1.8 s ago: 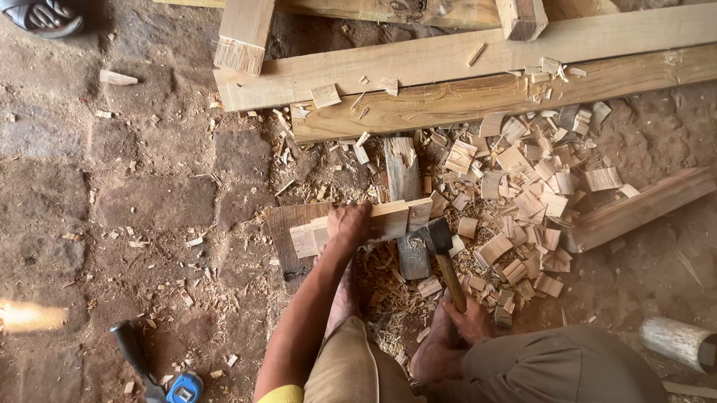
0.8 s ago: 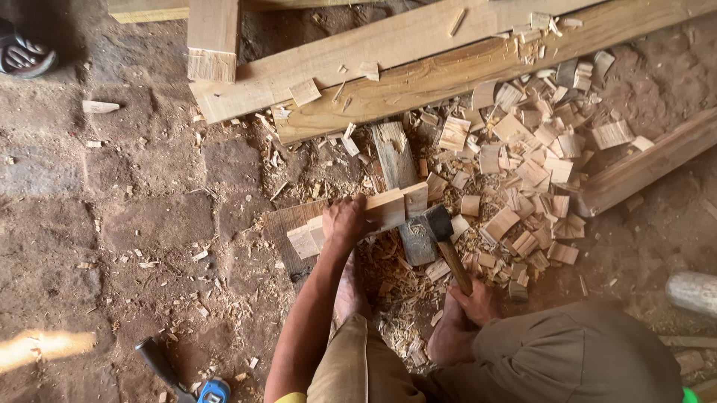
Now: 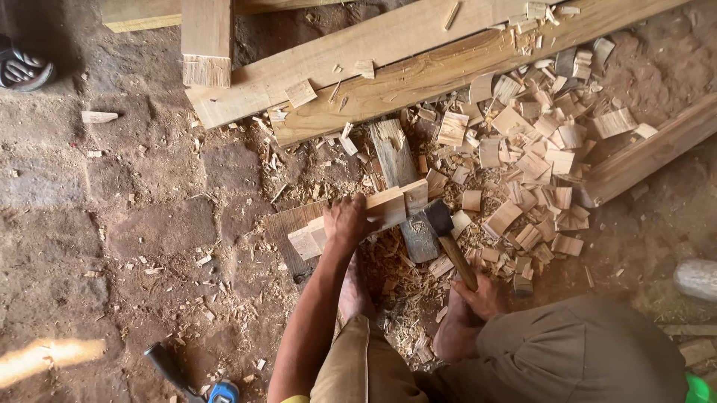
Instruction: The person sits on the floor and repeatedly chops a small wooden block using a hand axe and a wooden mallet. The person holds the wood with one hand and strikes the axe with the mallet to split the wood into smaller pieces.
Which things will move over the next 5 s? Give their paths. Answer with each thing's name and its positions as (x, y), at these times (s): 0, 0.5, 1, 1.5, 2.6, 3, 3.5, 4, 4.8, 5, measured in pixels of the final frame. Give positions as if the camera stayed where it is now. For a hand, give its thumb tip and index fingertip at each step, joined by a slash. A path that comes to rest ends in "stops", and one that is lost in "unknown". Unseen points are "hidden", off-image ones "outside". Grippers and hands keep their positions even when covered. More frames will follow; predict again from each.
hand axe with wooden handle: (447, 241) (438, 228) (438, 229) (437, 233) (442, 182) (421, 205) (431, 212) (433, 237) (434, 249) (436, 249)
short notched wooden block: (361, 218) (358, 221) (355, 221) (357, 224) (350, 216) (336, 215) (343, 213) (349, 216) (348, 221) (351, 221)
left hand: (380, 226)/(362, 207) (375, 228)/(359, 212) (369, 226)/(357, 212) (372, 232)/(358, 207) (370, 220)/(353, 195) (365, 218)/(351, 192) (362, 220)/(350, 192) (367, 223)/(352, 196) (366, 231)/(351, 202) (362, 235)/(351, 204)
right hand: (456, 283)/(461, 278) (473, 276)/(466, 269) (468, 276)/(469, 281) (466, 278)/(465, 280) (467, 243)/(463, 248) (447, 258)/(449, 257) (456, 266)/(457, 264) (460, 284)/(462, 279) (465, 294)/(468, 298) (467, 292)/(469, 298)

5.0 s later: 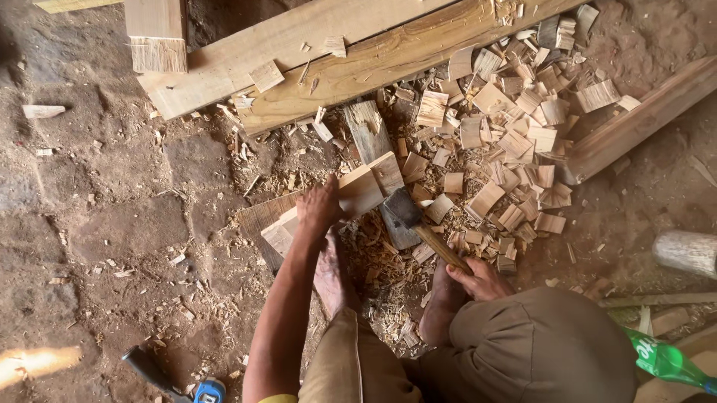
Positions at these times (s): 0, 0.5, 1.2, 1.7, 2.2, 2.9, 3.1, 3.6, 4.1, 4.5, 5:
hand axe with wooden handle: (421, 229) (420, 197) (423, 138) (400, 148) (389, 175) (410, 167) (478, 134) (413, 146) (387, 189) (496, 125) (439, 117)
short notched wooden block: (334, 205) (326, 208) (326, 211) (322, 207) (321, 217) (333, 210) (331, 216) (328, 211) (322, 218) (331, 205) (328, 212)
left hand: (346, 218)/(334, 187) (343, 212)/(336, 192) (338, 224)/(327, 197) (341, 219)/(326, 194) (340, 228)/(322, 194) (348, 231)/(327, 198) (349, 232)/(326, 200) (346, 228)/(323, 198) (345, 226)/(322, 193) stops
right hand: (452, 271)/(455, 276) (462, 250)/(460, 254) (462, 205)/(456, 222) (433, 214)/(432, 226) (419, 218)/(423, 237) (434, 227)/(429, 235) (497, 193)/(490, 209) (451, 211)/(446, 228) (422, 229)/(419, 234) (499, 176)/(489, 196) (471, 200)/(457, 206)

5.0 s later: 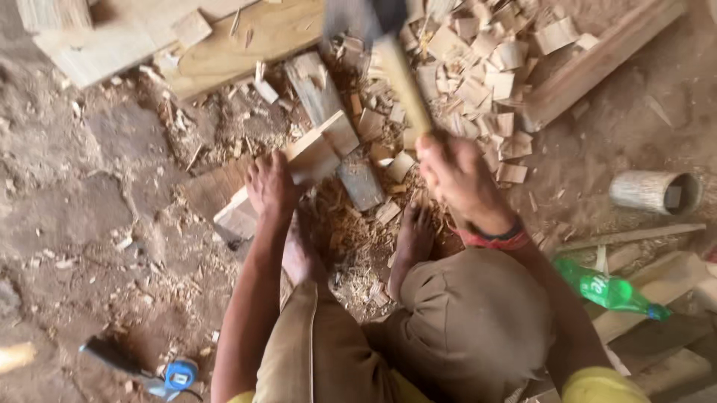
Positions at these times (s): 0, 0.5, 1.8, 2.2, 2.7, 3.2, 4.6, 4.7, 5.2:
hand axe with wooden handle: (391, 54) (351, 144) (352, 158) (352, 163) (356, 168) (364, 163) (376, 61) (359, 86) (386, 41)
short notched wooden block: (288, 174) (282, 155) (275, 160) (272, 169) (275, 173) (285, 161) (276, 165) stops
left hand: (310, 185)/(279, 152) (313, 164)/(270, 127) (285, 182)/(264, 125) (286, 176)/(262, 171) (287, 182)/(263, 173) (294, 169)/(271, 166) (296, 180)/(273, 150) (297, 179)/(273, 149) (302, 182)/(274, 144)
right hand: (431, 147)/(419, 156) (396, 185)/(401, 187) (385, 207)/(392, 202) (385, 212)/(386, 207) (388, 219)/(392, 214) (386, 208)/(386, 213) (419, 148)/(414, 158) (398, 153)/(396, 165) (421, 132)/(416, 142)

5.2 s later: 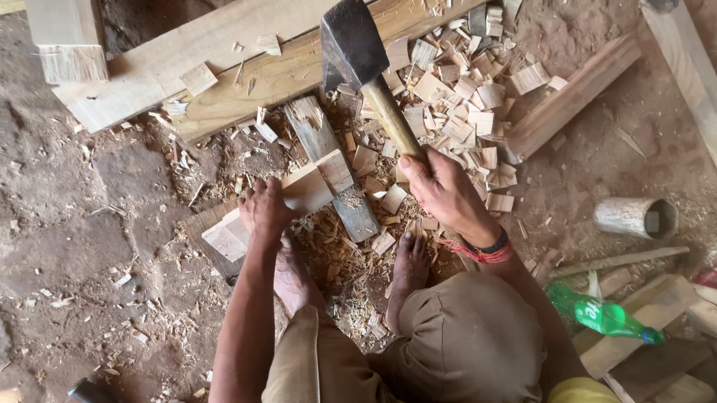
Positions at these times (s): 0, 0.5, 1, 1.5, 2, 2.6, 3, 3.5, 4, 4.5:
hand axe with wooden handle: (376, 93) (364, 102) (376, 148) (360, 167) (365, 121) (389, 84) (359, 203) (364, 187) (363, 193) (360, 193)
short notched wooden block: (280, 205) (279, 203) (283, 201) (280, 196) (291, 210) (286, 215) (277, 213) (288, 204) stops
left hand: (303, 218)/(277, 185) (303, 218)/(274, 184) (310, 214)/(274, 184) (309, 208)/(277, 183) (316, 224)/(282, 196) (310, 228)/(277, 197) (306, 222)/(275, 200) (304, 220)/(269, 192) (305, 218)/(271, 181) (308, 219)/(266, 174)
right hand: (412, 169)/(408, 178) (404, 166)/(404, 180) (395, 197)/(395, 209) (384, 207)/(387, 212) (403, 188)/(406, 199) (422, 174)/(419, 184) (387, 239)/(386, 242) (382, 225)/(385, 230) (401, 244)/(389, 229) (386, 240)/(394, 234)

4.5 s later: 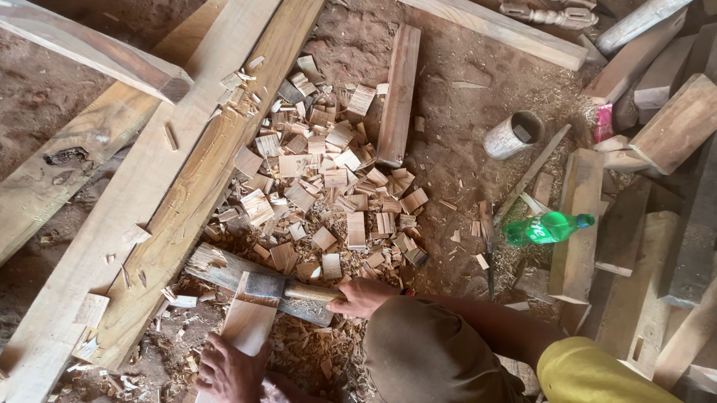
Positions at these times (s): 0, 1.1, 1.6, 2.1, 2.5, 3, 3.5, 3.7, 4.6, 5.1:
hand axe with wooden handle: (294, 289) (309, 293) (320, 298) (319, 299) (331, 296) (334, 292) (333, 291) (333, 290) (289, 242) (297, 291)
short notched wooden block: (241, 338) (202, 346) (217, 347) (216, 346) (210, 367) (217, 359) (241, 348) (241, 345) (243, 352) (227, 353)
left hand: (268, 343)/(203, 335) (203, 347)/(197, 339) (242, 326)/(239, 289) (242, 316)/(239, 296) (239, 322)/(234, 296) (250, 310)/(241, 284) (274, 312)/(249, 284) (275, 336)/(225, 303) (268, 346)/(232, 332) (261, 341)/(216, 333)
right hand: (341, 310)/(347, 298) (357, 307)/(345, 308) (349, 311)/(357, 310) (348, 309)/(354, 308) (356, 310)/(363, 304) (360, 307)/(366, 302) (358, 304)/(361, 298) (360, 303)/(363, 298) (340, 271)/(345, 276) (345, 298)/(351, 297)

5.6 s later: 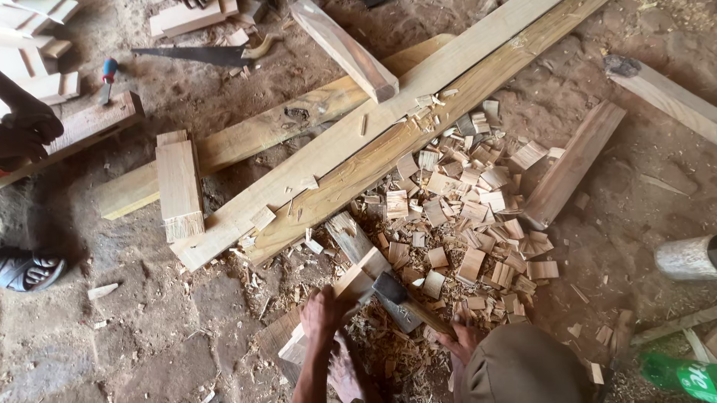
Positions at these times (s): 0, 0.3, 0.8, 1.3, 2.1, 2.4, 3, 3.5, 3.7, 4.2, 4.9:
hand axe with wooden handle: (409, 305) (408, 304) (410, 304) (411, 304) (417, 303) (415, 302) (419, 305) (409, 297) (406, 292) stops
left hand: (351, 300)/(331, 301) (349, 305)/(331, 288) (350, 303)/(332, 285) (349, 306)/(333, 290) (355, 310)/(330, 282) (354, 313)/(328, 276) (352, 311)/(332, 278) (346, 313)/(328, 287) (347, 311)/(327, 285) (348, 312)/(325, 286) (355, 317)/(331, 288)
right hand: (432, 330)/(435, 327) (431, 329)/(438, 334) (435, 331)/(439, 334) (435, 328)/(439, 329) (438, 329)/(441, 332) (439, 332)/(444, 334) (440, 333)/(440, 333) (449, 335)/(448, 339) (445, 328)/(446, 335) stops

